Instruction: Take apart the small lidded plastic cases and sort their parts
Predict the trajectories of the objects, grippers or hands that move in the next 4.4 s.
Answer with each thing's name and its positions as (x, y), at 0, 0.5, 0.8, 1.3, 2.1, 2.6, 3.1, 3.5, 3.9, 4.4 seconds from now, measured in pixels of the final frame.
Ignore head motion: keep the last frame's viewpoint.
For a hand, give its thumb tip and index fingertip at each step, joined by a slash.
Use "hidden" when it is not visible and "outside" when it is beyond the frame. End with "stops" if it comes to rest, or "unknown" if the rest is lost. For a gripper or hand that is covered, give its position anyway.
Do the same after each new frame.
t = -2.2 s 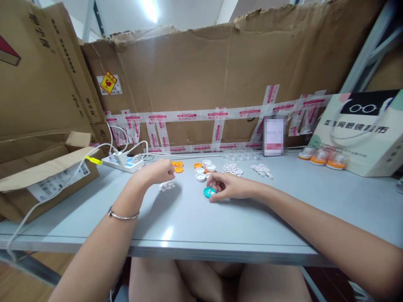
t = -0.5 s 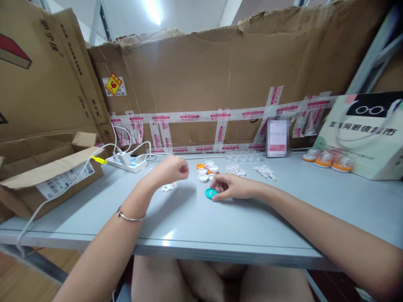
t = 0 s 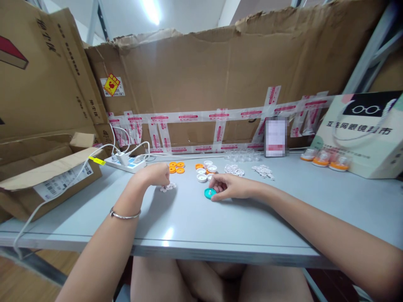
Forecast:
left hand: (164, 184)/(163, 187) (209, 194)/(211, 194) (210, 190)/(207, 191) (211, 189)/(208, 191) (205, 187)/(204, 189) (144, 179)/(144, 181) (144, 180)/(143, 182) (214, 202)/(218, 198) (209, 196)/(214, 198) (209, 198)/(209, 189)

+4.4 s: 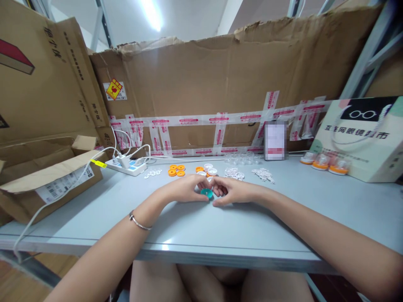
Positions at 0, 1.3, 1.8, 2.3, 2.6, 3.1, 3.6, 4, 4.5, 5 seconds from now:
teal round lid: (207, 194) hidden (180, 174) stops
white round case base: (217, 196) (212, 182) stops
small white gear: hidden (206, 195) (209, 197) (184, 173) hidden hidden hidden hidden hidden hidden
clear plastic case cup: hidden hidden hidden hidden (288, 184) (221, 188) (217, 189) (214, 191) (212, 187) (213, 189)
left hand: (210, 201)/(210, 192) (195, 176)/(195, 175) (207, 199)/(209, 196) (188, 177)/(192, 178) (145, 174)/(150, 171) (151, 172)/(154, 168) (223, 208)/(212, 198) (218, 210)/(216, 200) (218, 212)/(216, 203) (218, 211)/(214, 204)
right hand: (215, 207)/(212, 193) (293, 140)/(302, 136) (307, 161)/(314, 156) (307, 163)/(310, 157) (280, 188)/(279, 178) (215, 201)/(218, 189) (205, 197)/(217, 190) (210, 200)/(211, 194) (207, 193)/(209, 189) (209, 198)/(210, 191)

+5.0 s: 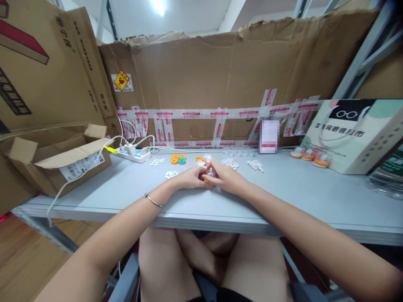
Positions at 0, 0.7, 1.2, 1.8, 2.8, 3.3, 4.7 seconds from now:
clear plastic case cup: (210, 171) (223, 150) hidden hidden hidden hidden hidden
white lens basket holder: hidden (209, 175) (209, 175) (208, 171) (214, 151) (207, 156) (204, 151)
left hand: (212, 188)/(210, 184) (212, 188)/(210, 182) (212, 188)/(212, 180) (212, 188)/(211, 180) (217, 155)/(218, 151) (208, 159)/(210, 156) (204, 154)/(206, 149)
right hand: (206, 178)/(207, 174) (220, 153)/(220, 150) (213, 152)/(214, 152) (210, 166)/(207, 168) (215, 151)/(221, 149) (210, 156)/(206, 156) (231, 153)/(232, 152)

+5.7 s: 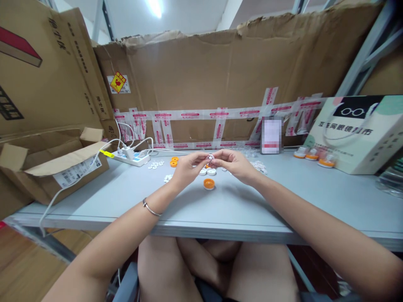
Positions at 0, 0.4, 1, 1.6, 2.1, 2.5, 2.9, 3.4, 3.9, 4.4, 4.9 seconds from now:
orange case ring: (209, 183) (209, 183) (209, 183) (209, 183) (209, 183) (209, 183) (209, 183) (209, 183) (208, 183) (209, 183) (213, 170)
white lens basket holder: (211, 158) (210, 161) (212, 164) (213, 165) (208, 157) (208, 158) (209, 160) (247, 154) hidden hidden hidden
left hand: (210, 162)/(211, 158) (211, 165)/(214, 160) (209, 165)/(213, 166) (211, 167)/(216, 166) (206, 159)/(208, 155) (207, 162)/(210, 157) (211, 165)/(212, 160) (213, 170)/(213, 163) (215, 193)/(210, 179) (214, 192)/(209, 184) (212, 192)/(210, 176)
right hand: (211, 162)/(210, 160) (212, 163)/(214, 161) (212, 164)/(208, 165) (212, 164)/(212, 166) (231, 156)/(231, 157) (230, 168)/(230, 169) (222, 158)/(225, 163) (245, 156)/(245, 156) (247, 156)/(254, 157) (210, 190)/(211, 184) (215, 176)/(214, 173)

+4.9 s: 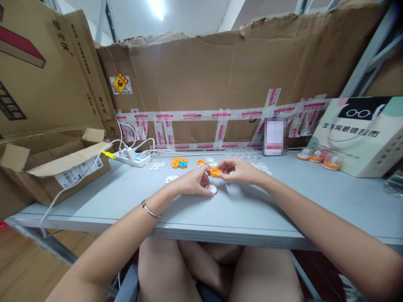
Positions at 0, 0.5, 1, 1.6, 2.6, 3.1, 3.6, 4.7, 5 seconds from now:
orange case ring: (215, 172) (207, 163) stops
left hand: (214, 195)/(213, 178) (204, 166)/(206, 168) (201, 167)/(206, 165) (212, 193)/(209, 189) (166, 177)/(167, 180) (208, 183)/(211, 184) (212, 189)/(212, 190) (168, 177)/(168, 179) (188, 174)/(190, 175)
right hand: (217, 178)/(216, 175) (216, 168)/(214, 163) (215, 180)/(212, 177) (213, 197)/(212, 188) stops

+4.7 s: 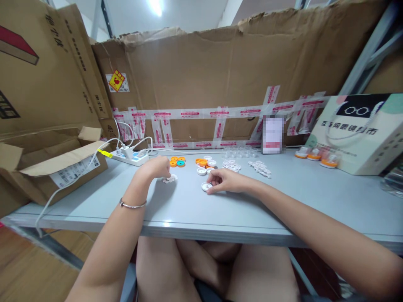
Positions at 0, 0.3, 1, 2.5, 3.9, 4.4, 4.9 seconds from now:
white round case base: (207, 187) (206, 187) (208, 188) hidden (208, 182) (204, 170) (202, 172)
left hand: (166, 176)/(165, 177) (186, 172)/(187, 174) (207, 185)/(205, 184) (207, 183)/(206, 185) (153, 169)/(153, 171) (198, 170)/(199, 172) (170, 161)/(172, 161)
right hand: (208, 195)/(208, 186) (208, 194)/(208, 186) (207, 193)/(211, 187) (207, 192)/(210, 186) (208, 188)/(208, 181) (206, 176)/(203, 171) (208, 173)/(206, 172)

